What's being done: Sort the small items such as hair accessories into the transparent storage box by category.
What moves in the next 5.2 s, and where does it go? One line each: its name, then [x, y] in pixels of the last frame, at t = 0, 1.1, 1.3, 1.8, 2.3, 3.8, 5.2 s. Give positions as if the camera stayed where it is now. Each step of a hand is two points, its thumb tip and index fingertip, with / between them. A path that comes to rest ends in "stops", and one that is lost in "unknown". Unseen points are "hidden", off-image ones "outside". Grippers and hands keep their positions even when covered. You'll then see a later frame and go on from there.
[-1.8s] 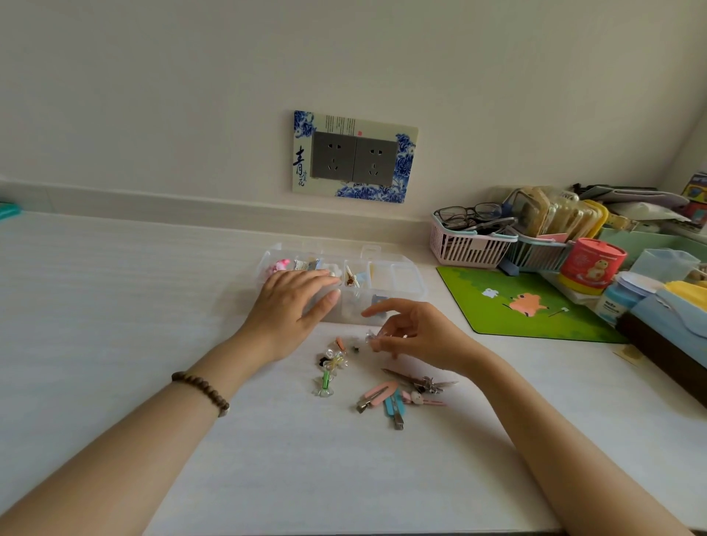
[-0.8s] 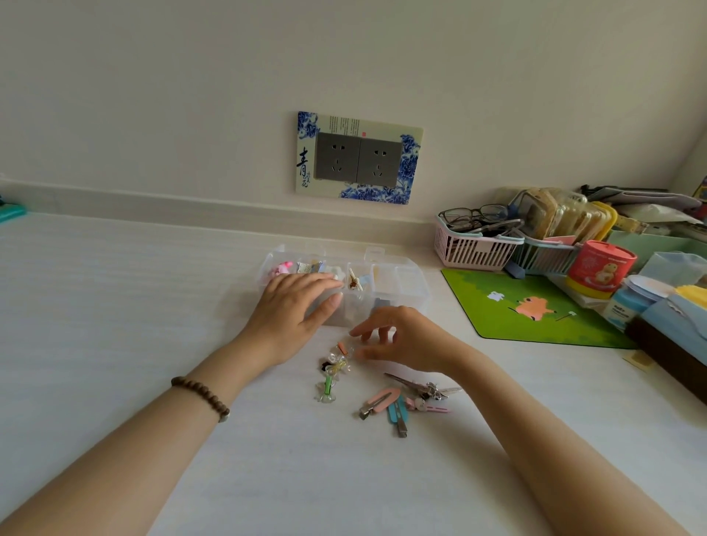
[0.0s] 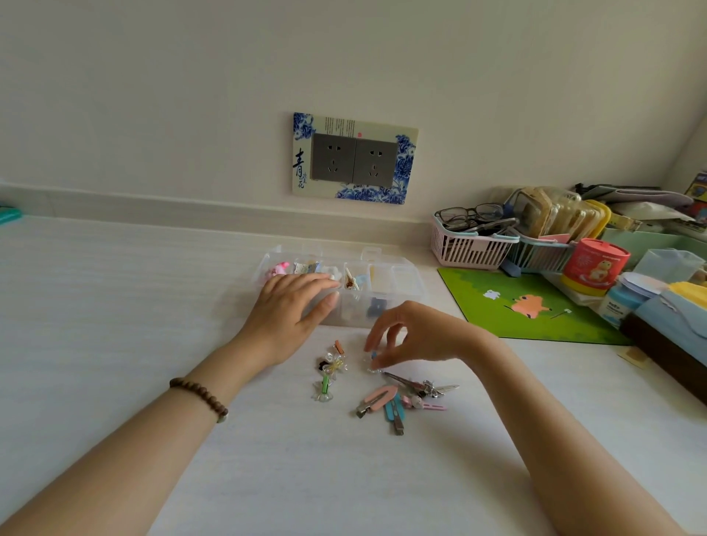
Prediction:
small orange hair clip: [338, 347] [338, 347] [337, 347] [371, 282] hidden hidden hidden
small yellowish clear hair clip: [336, 362] [336, 362] [336, 362] [336, 362] [336, 362] [373, 267] hidden
left hand: [336, 293]/[342, 277] [337, 292]/[342, 279] [335, 294]/[342, 279] [336, 294]/[341, 281] [335, 293]/[341, 280] [332, 292]/[341, 278] [337, 328]/[335, 268]
right hand: [370, 364]/[363, 349] [347, 340]/[341, 329] [337, 355]/[331, 336] [370, 284]/[374, 278] [374, 284]/[370, 276] [376, 274]/[374, 266] [343, 322]/[339, 318]

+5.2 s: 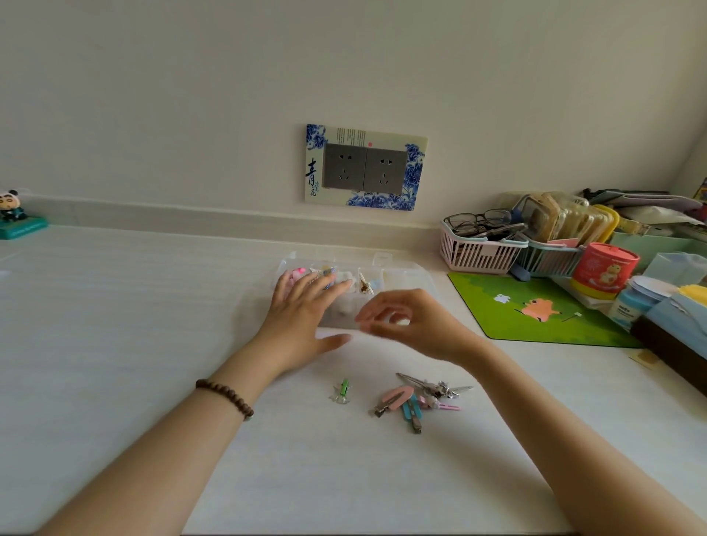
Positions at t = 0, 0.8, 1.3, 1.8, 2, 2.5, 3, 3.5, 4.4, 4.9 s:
small green hair clip: [344, 387] [390, 279] hidden hidden hidden hidden hidden hidden hidden hidden
small clear hair clip: [340, 398] [340, 398] [359, 342] [378, 300] [399, 268] hidden hidden hidden hidden hidden
silver metal hair clip: [420, 382] [420, 382] [420, 382] [420, 382] [420, 382] [420, 382] [417, 384] [405, 369] [421, 282] hidden
pink oval hair clip: [394, 399] [394, 399] [394, 399] [394, 399] [394, 399] [394, 399] [394, 399] [379, 377] [379, 383] [379, 383]
left hand: [353, 331]/[351, 274] [353, 328]/[351, 278] [368, 345]/[375, 320] [379, 309]/[378, 305] [398, 269]/[397, 267] [409, 307]/[401, 289] [421, 392]/[419, 370] [401, 371]/[385, 366] [391, 355]/[392, 341] [391, 365]/[396, 345]
right hand: [361, 325]/[356, 321] [386, 283]/[392, 278] [410, 298]/[410, 291] [417, 336]/[416, 297] [417, 336]/[416, 297] [426, 332]/[423, 289] [433, 398]/[431, 384] [413, 366]/[413, 363] [414, 263]/[420, 265] [403, 345]/[401, 335]

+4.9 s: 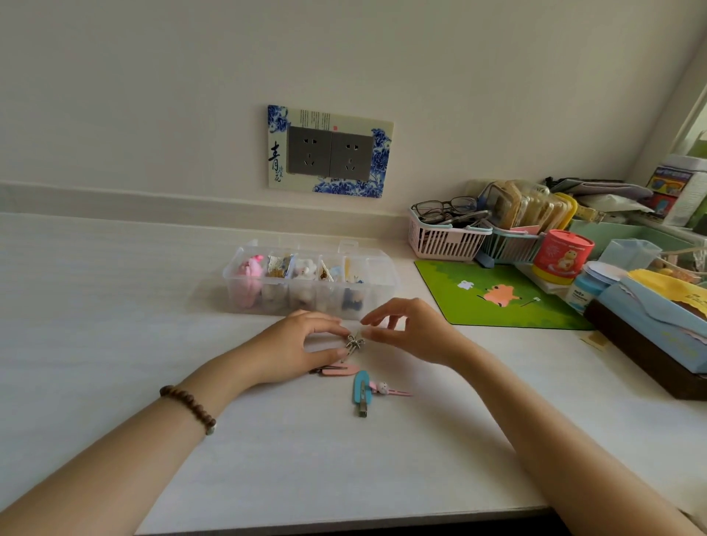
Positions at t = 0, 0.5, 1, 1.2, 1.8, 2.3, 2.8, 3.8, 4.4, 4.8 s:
silver metal hair clip with ornament: [353, 344] [358, 330] [386, 269] hidden hidden hidden hidden hidden hidden hidden
pink oval hair clip: [336, 370] [336, 370] [336, 367] [334, 359] [346, 321] [388, 269] [378, 296] [378, 296] hidden hidden
blue oval hair clip: [361, 391] [361, 391] [361, 391] [361, 391] [361, 391] [361, 391] [362, 383] [366, 273] [388, 263] [376, 305]
left hand: [348, 353]/[355, 332] [348, 355]/[353, 328] [343, 376]/[335, 354] [339, 367]/[326, 359] [350, 335]/[344, 334] [360, 358]/[357, 336] [370, 405]/[374, 360] [356, 325]/[355, 299] [378, 385]/[382, 338] [381, 391]/[388, 358]
right hand: [361, 332]/[360, 322] [363, 330]/[371, 323] [386, 256]/[387, 255] [391, 253]/[385, 249] [356, 311]/[357, 314] [390, 255]/[390, 250] [393, 285]/[391, 281] [382, 264]/[383, 258] [397, 244]/[391, 242] [392, 258]/[384, 247]

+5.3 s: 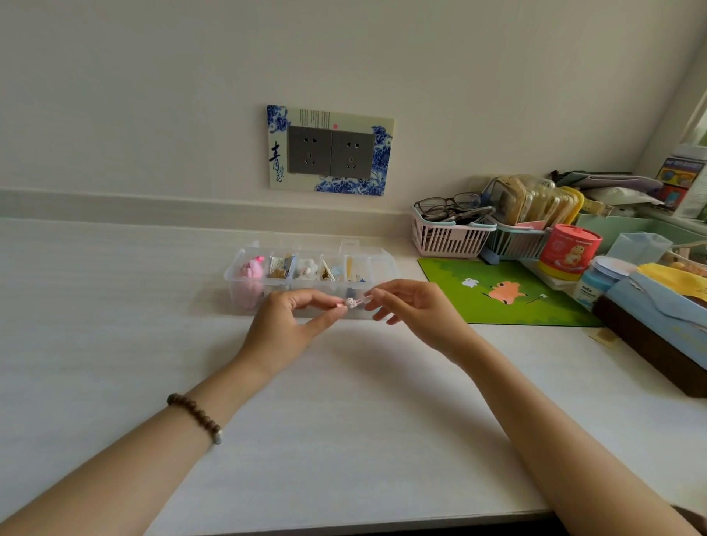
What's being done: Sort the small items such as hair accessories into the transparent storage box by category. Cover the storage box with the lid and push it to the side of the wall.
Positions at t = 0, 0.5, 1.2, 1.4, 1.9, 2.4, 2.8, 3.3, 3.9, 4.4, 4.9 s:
transparent storage box with hinged lid: [312, 280] [312, 280] [312, 280] [312, 280] [309, 271] [303, 277] [312, 280] [310, 279] [342, 247] [359, 226] [357, 223]
thin pink hair clip with charm: [353, 302] [393, 258] [382, 282] [382, 282] [382, 282] hidden hidden hidden hidden hidden hidden
left hand: [345, 311]/[347, 305] [344, 300]/[330, 259] [289, 238]/[262, 221] [269, 222]/[255, 245] [264, 181]/[252, 196] [260, 241]/[245, 227] [262, 257]/[252, 258] [272, 278]/[266, 232] [338, 266]/[334, 229] [357, 238]/[351, 212] [354, 237]/[350, 204]
right hand: [374, 294]/[364, 296] [406, 237]/[399, 235] [386, 239]/[393, 239] [375, 237]/[378, 250] [384, 200]/[383, 210] [380, 246]/[379, 241] [375, 263]/[391, 256] [352, 292]/[360, 247] [365, 272]/[375, 231] [374, 248]/[386, 212] [374, 240]/[385, 208]

